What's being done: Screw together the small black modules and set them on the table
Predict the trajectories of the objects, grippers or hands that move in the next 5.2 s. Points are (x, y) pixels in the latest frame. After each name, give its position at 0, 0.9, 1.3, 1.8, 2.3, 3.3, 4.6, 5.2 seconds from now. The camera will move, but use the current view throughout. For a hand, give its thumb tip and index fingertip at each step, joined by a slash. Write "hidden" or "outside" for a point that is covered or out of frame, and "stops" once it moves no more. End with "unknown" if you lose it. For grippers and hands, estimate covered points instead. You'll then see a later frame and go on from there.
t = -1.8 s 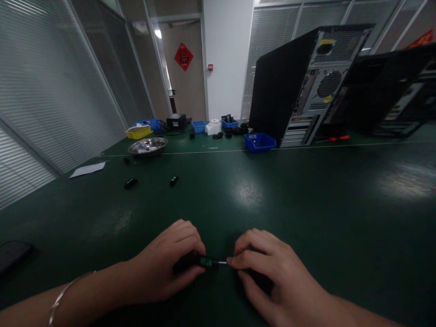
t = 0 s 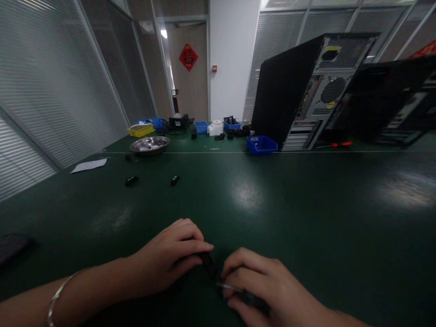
green-handled screwdriver: (245, 296) (239, 287) (239, 287) (239, 288) (246, 279) (248, 279) (246, 280) (243, 259)
small black module: (210, 265) (214, 287) (213, 289) (216, 290) (217, 291) (153, 181) stops
small black module: (175, 180) (175, 180) (175, 180) (175, 180) (175, 180) (175, 180) (179, 179) (212, 257)
small green circuit board: hidden hidden hidden hidden hidden hidden (179, 178) (211, 256)
left hand: (197, 258)/(217, 254) (209, 284)/(218, 282) (207, 286)/(218, 282) (208, 286)/(219, 281) (209, 287)/(220, 282) (155, 183)/(147, 184) (177, 199)/(182, 183) (194, 277)/(210, 275)
right hand: (235, 297)/(224, 300) (229, 299)/(217, 299) (229, 298)/(214, 295) (230, 300)/(212, 294) (231, 289)/(216, 279) (237, 289)/(223, 278) (235, 288)/(223, 285) (243, 270)/(230, 260)

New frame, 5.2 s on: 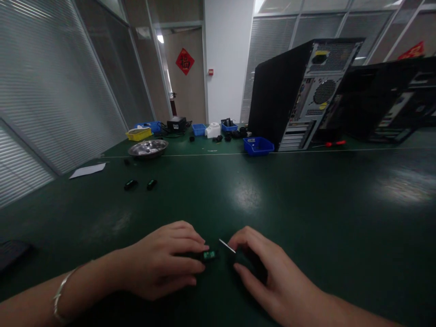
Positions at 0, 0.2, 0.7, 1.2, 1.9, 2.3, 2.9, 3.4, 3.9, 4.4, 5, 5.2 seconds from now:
green-handled screwdriver: (240, 257) (238, 256) (243, 259) (242, 254) (245, 255) (246, 254) (246, 255) (244, 251) (245, 255) (245, 250) stops
left hand: (193, 277)/(208, 274) (191, 279)/(205, 275) (192, 281)/(207, 274) (192, 287)/(208, 271) (192, 293)/(211, 274) (192, 296)/(211, 275) (193, 297)/(212, 276) (192, 296)/(212, 275) (195, 297)/(213, 276) (192, 314)/(209, 283) (179, 285)/(203, 286) (171, 282)/(213, 278)
right hand: (240, 268)/(228, 259) (240, 266)/(224, 261) (240, 262)/(226, 259) (242, 265)/(233, 256) (244, 255)/(234, 260) (245, 255)/(234, 259) (244, 257)/(231, 260) (242, 252)/(231, 256) (244, 258)/(232, 261) (244, 253)/(234, 256) (241, 250)/(233, 252) (242, 254)/(233, 256)

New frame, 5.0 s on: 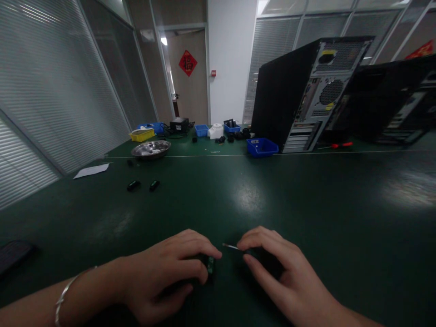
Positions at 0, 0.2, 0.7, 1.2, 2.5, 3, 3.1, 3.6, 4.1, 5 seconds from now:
green-handled screwdriver: (252, 254) (251, 256) (250, 270) (249, 270) (251, 267) (233, 266) (230, 270) (250, 265) (251, 266) (268, 285)
small black module: (211, 269) (212, 267) (213, 265) (214, 264) (218, 262) (219, 269) (221, 274) (224, 267) stops
small green circuit board: (211, 265) (212, 265) (212, 264) (213, 262) (216, 260) (216, 268) (215, 273) (201, 267) hidden hidden
left hand: (183, 292)/(208, 294) (174, 288)/(218, 286) (179, 287)/(225, 284) (178, 286)/(224, 282) (180, 285)/(226, 280) (187, 292)/(223, 282) (190, 293)/(223, 283) (190, 259)/(202, 257) (195, 265)/(201, 273) (221, 322)/(220, 301)
right hand: (247, 256)/(239, 259) (248, 260)/(239, 262) (249, 272)/(237, 278) (246, 271)/(234, 277) (249, 267)/(237, 271) (250, 278)/(237, 279) (249, 280)/(235, 281) (249, 266)/(237, 270) (249, 267)/(237, 270) outside

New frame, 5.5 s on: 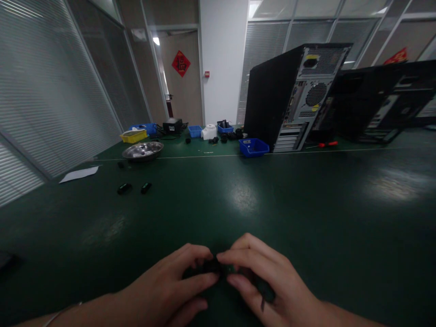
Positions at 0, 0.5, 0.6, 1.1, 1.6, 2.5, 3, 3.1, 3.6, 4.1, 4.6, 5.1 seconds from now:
green-handled screwdriver: (264, 292) (265, 284) (266, 284) (254, 302) (248, 310) (248, 309) (254, 278) (255, 279) (252, 287) (252, 289) (255, 274) (245, 252)
small black module: (212, 267) (201, 273) (200, 272) (209, 293) (210, 294) (210, 294) (206, 256) (195, 231) (162, 190) (165, 188) stops
small black module: (124, 188) (124, 188) (124, 188) (124, 188) (124, 188) (124, 188) (124, 188) (124, 188) (124, 188) (126, 183) (127, 179) (202, 275)
small green circuit board: (230, 269) (230, 264) (229, 264) (218, 283) (214, 292) (212, 290) (205, 254) (194, 230) (177, 205) (165, 187) stops
left hand: (197, 306)/(225, 290) (198, 310)/(228, 285) (197, 305)/(227, 287) (196, 288)/(212, 278) (199, 292)/(212, 283) (198, 291)/(213, 283) (190, 260)/(202, 254) (183, 239)/(193, 232) (159, 196)/(161, 188) (137, 186)/(136, 173) (139, 182)/(141, 175) (192, 287)/(215, 254)
right hand: (236, 277)/(216, 266) (236, 270)/(225, 261) (236, 272)/(224, 263) (228, 294)/(213, 284) (230, 306)/(209, 291) (227, 301)/(212, 293) (229, 268)/(222, 268) (230, 267)/(223, 270) (232, 273)/(223, 281) (232, 276)/(225, 285) (230, 265)/(226, 270) (237, 252)/(228, 240)

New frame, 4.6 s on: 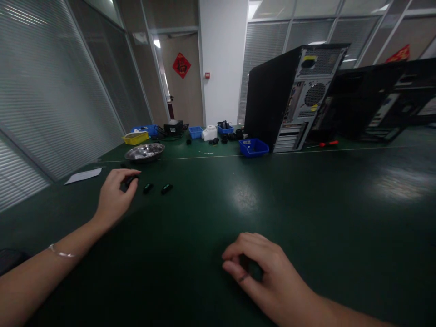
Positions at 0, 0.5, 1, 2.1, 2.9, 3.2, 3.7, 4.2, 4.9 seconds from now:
green-handled screwdriver: (252, 271) (243, 250) (233, 263) (233, 263) (234, 269) (234, 269) (233, 269) (231, 272) (229, 273)
small black module: (129, 180) (200, 271) (197, 262) (198, 261) (197, 260) (197, 260) (197, 262) (198, 260) (194, 265)
left hand: (140, 183)/(143, 176) (192, 284)/(214, 251) (190, 268)/(200, 262) (190, 268)/(202, 255) (194, 267)/(205, 258) (194, 266)/(204, 258) (192, 267)/(206, 259) (194, 271)/(205, 261) (82, 230)/(62, 210)
right hand: (228, 262)/(224, 267) (235, 250)/(227, 238) (239, 269)/(224, 251) (237, 273)/(225, 270) (226, 271)/(204, 261) (226, 272)/(204, 261) (227, 275)/(205, 263) (229, 274)/(205, 264) (226, 278)/(207, 268)

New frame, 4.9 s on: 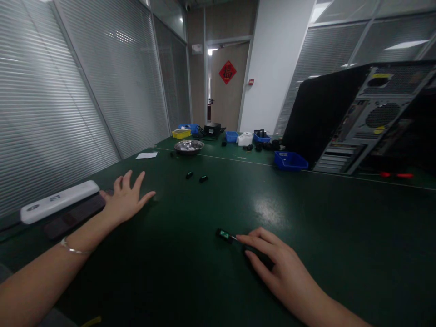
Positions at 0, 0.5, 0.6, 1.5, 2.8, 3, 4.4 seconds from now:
green-handled screwdriver: (252, 250) (252, 251) (252, 250) (252, 251) (251, 259) (248, 254) (251, 251)
left hand: (153, 189)/(143, 173) (149, 188)/(140, 174) (152, 190)/(143, 174) (183, 219)/(193, 214) (190, 217)/(194, 207) (190, 218)/(195, 208) unknown

